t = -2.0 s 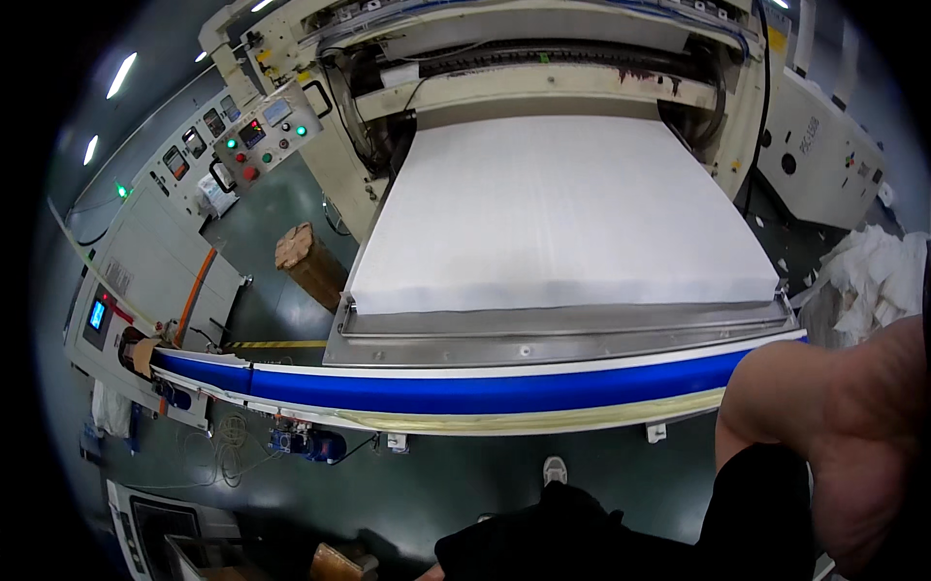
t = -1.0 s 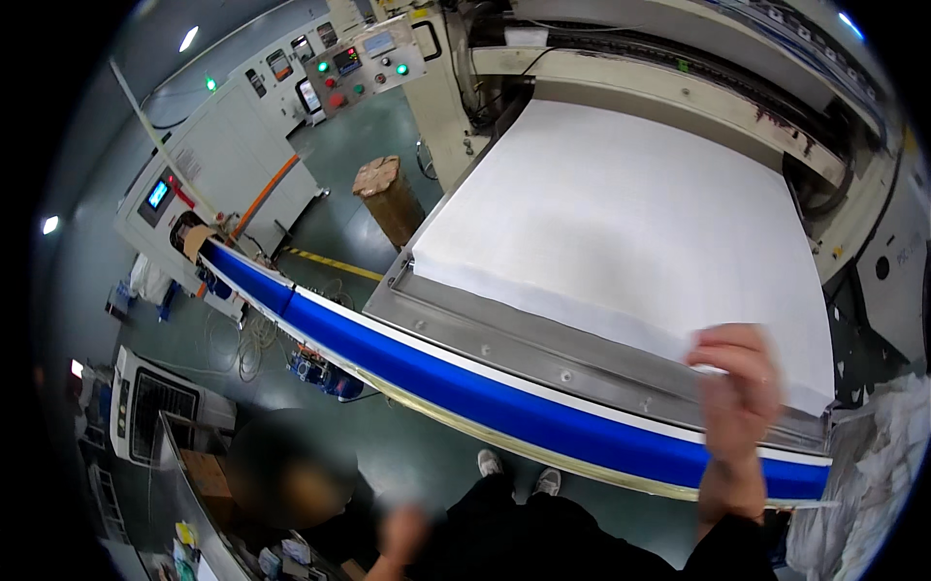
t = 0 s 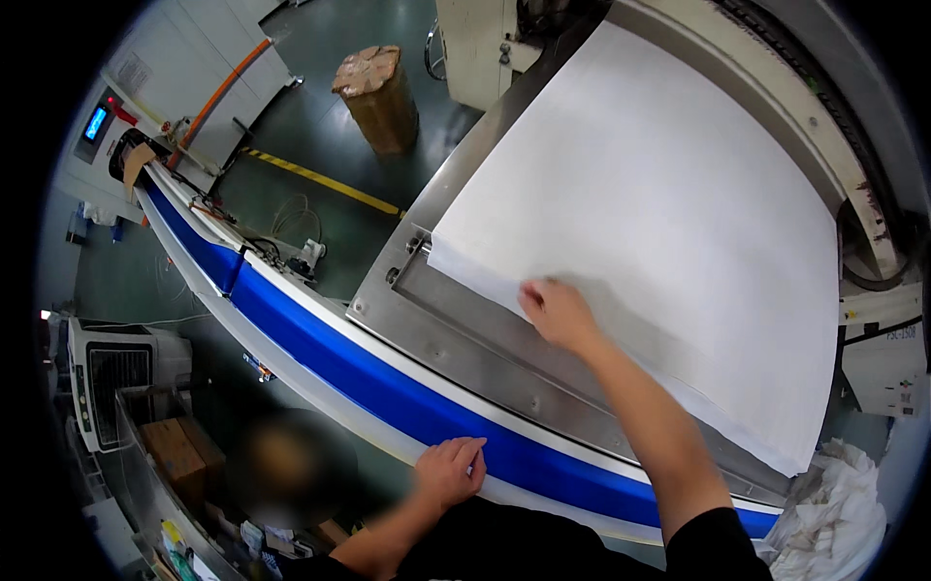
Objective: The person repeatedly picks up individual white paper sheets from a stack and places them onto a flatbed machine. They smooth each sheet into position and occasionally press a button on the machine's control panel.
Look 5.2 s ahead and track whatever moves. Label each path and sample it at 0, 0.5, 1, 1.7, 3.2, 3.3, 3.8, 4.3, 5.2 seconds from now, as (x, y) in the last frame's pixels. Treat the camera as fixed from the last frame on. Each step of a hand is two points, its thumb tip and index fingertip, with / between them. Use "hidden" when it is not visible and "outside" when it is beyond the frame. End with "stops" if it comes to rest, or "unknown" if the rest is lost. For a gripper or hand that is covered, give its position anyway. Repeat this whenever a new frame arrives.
folded white paper strip: hidden hidden hidden (581, 349) (645, 411) (653, 411) (617, 461) (560, 506) (557, 486)
left hand: (477, 452)/(482, 440) (488, 453)/(491, 443) (453, 263)/(464, 234) (443, 281)/(450, 263) (386, 221)/(389, 219) (411, 224)/(417, 221) (319, 293)/(333, 290) (316, 368)/(313, 363) (393, 311)/(388, 291)
right hand: (525, 300)/(529, 298) (493, 240)/(496, 246) (492, 236)/(496, 240) (502, 272)/(506, 275) (793, 480)/(792, 472) (803, 479)/(802, 470) (793, 521)/(790, 515) (759, 541)/(760, 543) (727, 538)/(727, 532)

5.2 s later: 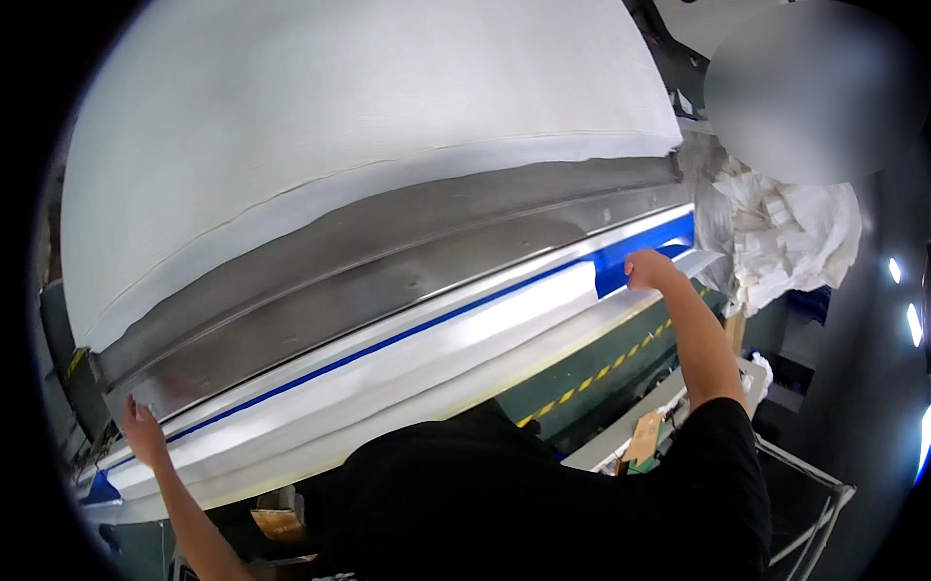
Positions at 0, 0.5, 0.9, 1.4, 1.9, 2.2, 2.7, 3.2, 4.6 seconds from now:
folded white paper strip: hidden hidden hidden hidden hidden (186, 260) (188, 263) (203, 268) (401, 208)
left hand: (137, 405)/(127, 395) (144, 349)/(132, 340) (150, 344)/(134, 336) (140, 349)/(123, 341) (101, 329)/(84, 313) (102, 330)/(87, 319) (105, 335)/(89, 327) (107, 343)/(95, 334) (88, 343)/(89, 340)
right hand: (635, 282)/(630, 272) (360, 259)/(368, 251) (102, 291)/(107, 282) (96, 283)/(100, 275) (95, 282)/(99, 277) (95, 281)/(99, 276) (96, 281)/(101, 275) (94, 307)/(97, 295) (670, 159)/(666, 152)

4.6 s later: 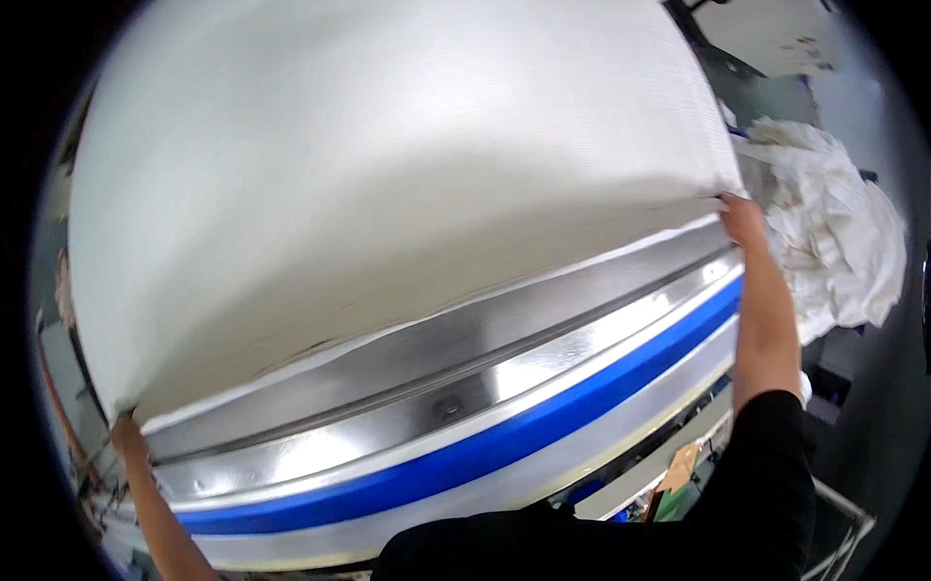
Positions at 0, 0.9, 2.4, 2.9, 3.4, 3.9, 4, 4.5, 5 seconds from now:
folded white paper strip: (433, 298) (464, 460) hidden hidden hidden hidden hidden hidden hidden
folded white paper strip: hidden hidden hidden hidden hidden hidden hidden (211, 358) (290, 338)
left hand: (127, 422)/(127, 417) (212, 547)/(212, 540) (167, 462)/(154, 455) (183, 448)/(166, 439) (184, 451)/(166, 441) (123, 430)/(103, 417) (125, 430)/(106, 416) (135, 439)/(119, 435) (135, 447)/(122, 415)
right hand: (726, 212)/(721, 202) (747, 320)/(746, 317) (663, 329)/(665, 324) (191, 422)/(193, 406) (109, 393)/(113, 385) (108, 391)/(111, 383) (108, 388)/(112, 381) (107, 393)/(110, 384) (358, 278)/(397, 275)

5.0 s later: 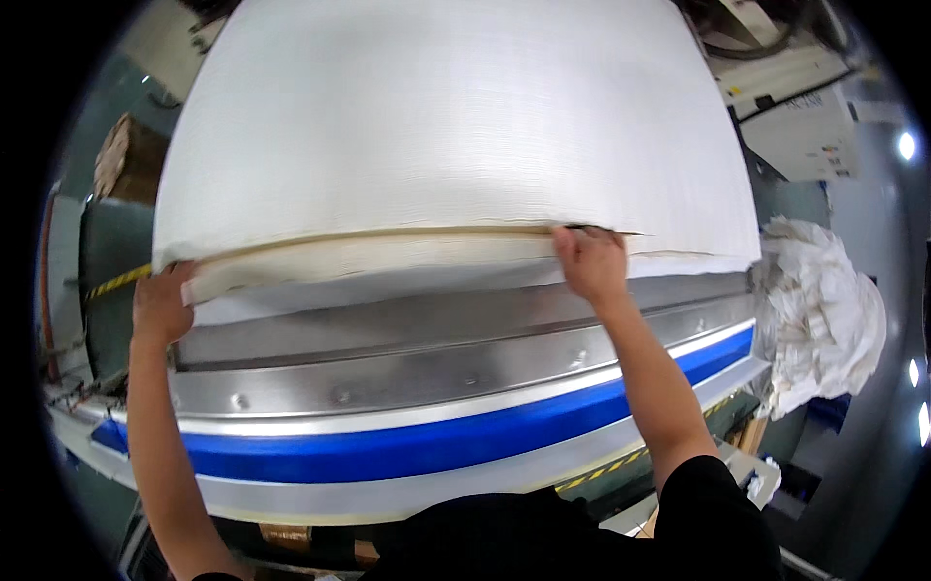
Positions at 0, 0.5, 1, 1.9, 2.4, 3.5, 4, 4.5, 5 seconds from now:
folded white paper strip: (436, 269) (546, 266) (543, 277) (525, 434) (471, 450) (399, 459) stops
left hand: (182, 306)/(188, 266) (161, 276)/(162, 275) (149, 288)/(152, 280) (188, 481)/(190, 468) (182, 465)/(177, 459) (210, 343)/(189, 328) (299, 275)/(272, 254) (267, 314)/(244, 292) (195, 268)/(182, 238)
right hand: (560, 233)/(570, 245) (730, 251)/(731, 260) (747, 274)/(746, 269) (758, 362)/(755, 358) (744, 370)/(745, 371) (676, 352)/(676, 350) (346, 168)/(355, 158) (207, 200)/(216, 192) (205, 197)/(213, 194)

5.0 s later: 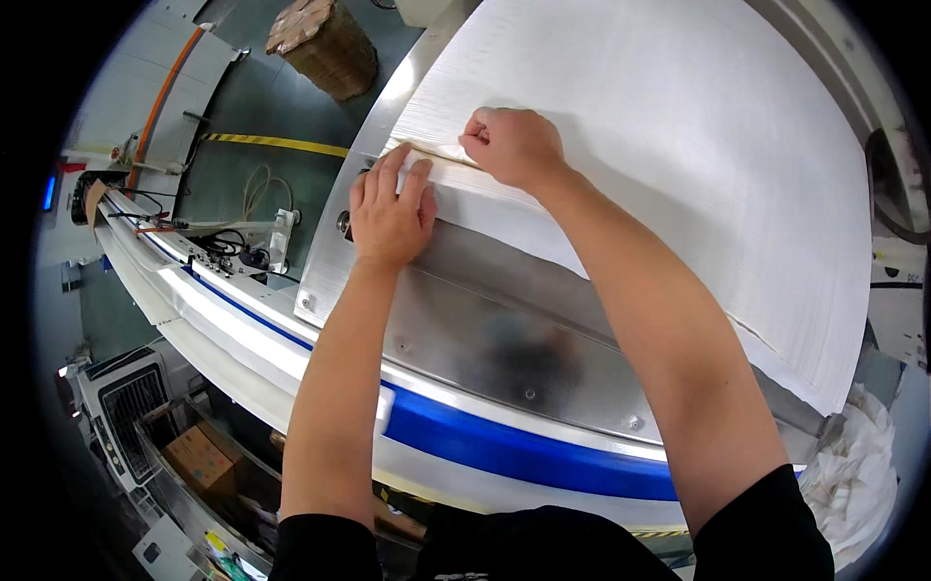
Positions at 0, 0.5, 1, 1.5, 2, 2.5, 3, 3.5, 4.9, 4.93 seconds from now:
folded white paper strip: (553, 240) (623, 294) (674, 330) (669, 337) (676, 378) (597, 477) (574, 475) (663, 478) (643, 479) (643, 479)
left hand: (422, 191)/(427, 160) (377, 200)/(403, 164) (326, 155)/(319, 152) (321, 162)/(331, 153) (254, 237)/(267, 222) (277, 388)/(277, 381) (277, 343)/(269, 332) (441, 350)/(438, 328) (584, 405)/(590, 393) (582, 404)/(587, 392)
right hand: (471, 140)/(475, 141) (749, 327)/(746, 335) (821, 389)/(817, 395) (825, 416)/(826, 406) (834, 467)/(836, 454) (781, 507)/(779, 504) (776, 507)/(775, 506) (770, 497)/(769, 495) (754, 478)/(763, 466) (753, 480)/(762, 468)

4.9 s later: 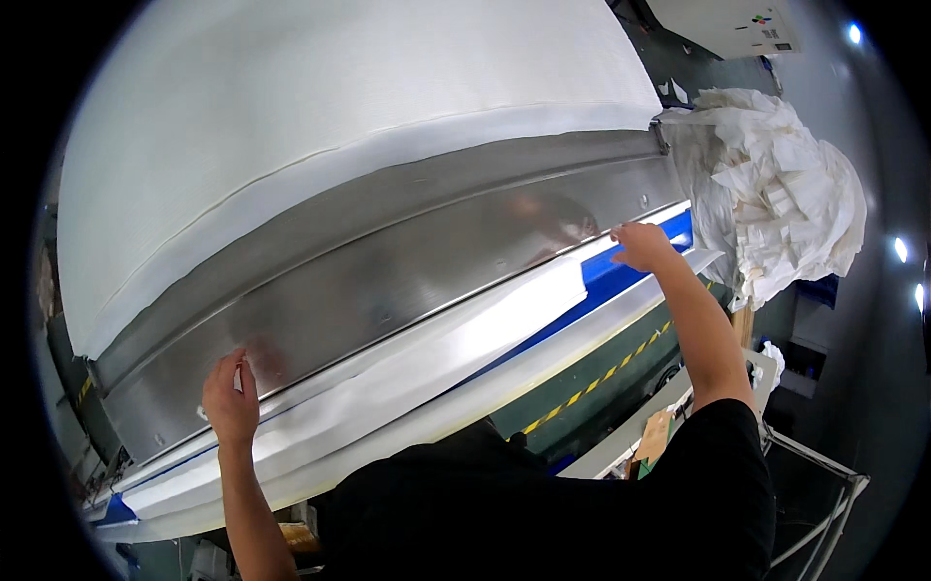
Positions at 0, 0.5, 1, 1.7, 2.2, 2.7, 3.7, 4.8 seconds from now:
folded white paper strip: hidden hidden hidden hidden (136, 294) (166, 285) (381, 167) (388, 392)
left hand: (245, 365)/(242, 352) (249, 384)/(244, 371) (169, 373)/(154, 362) (148, 359)/(132, 347) (99, 336)/(82, 325) (107, 358)/(97, 346) (82, 354)/(86, 357) (168, 516)/(167, 509)
right hand: (615, 260)/(618, 241) (541, 301)/(547, 295) (302, 304)/(310, 293) (94, 297)/(98, 292) (92, 294)/(96, 288) (136, 284)/(148, 269) (642, 116)/(641, 115) (702, 248)/(702, 247)

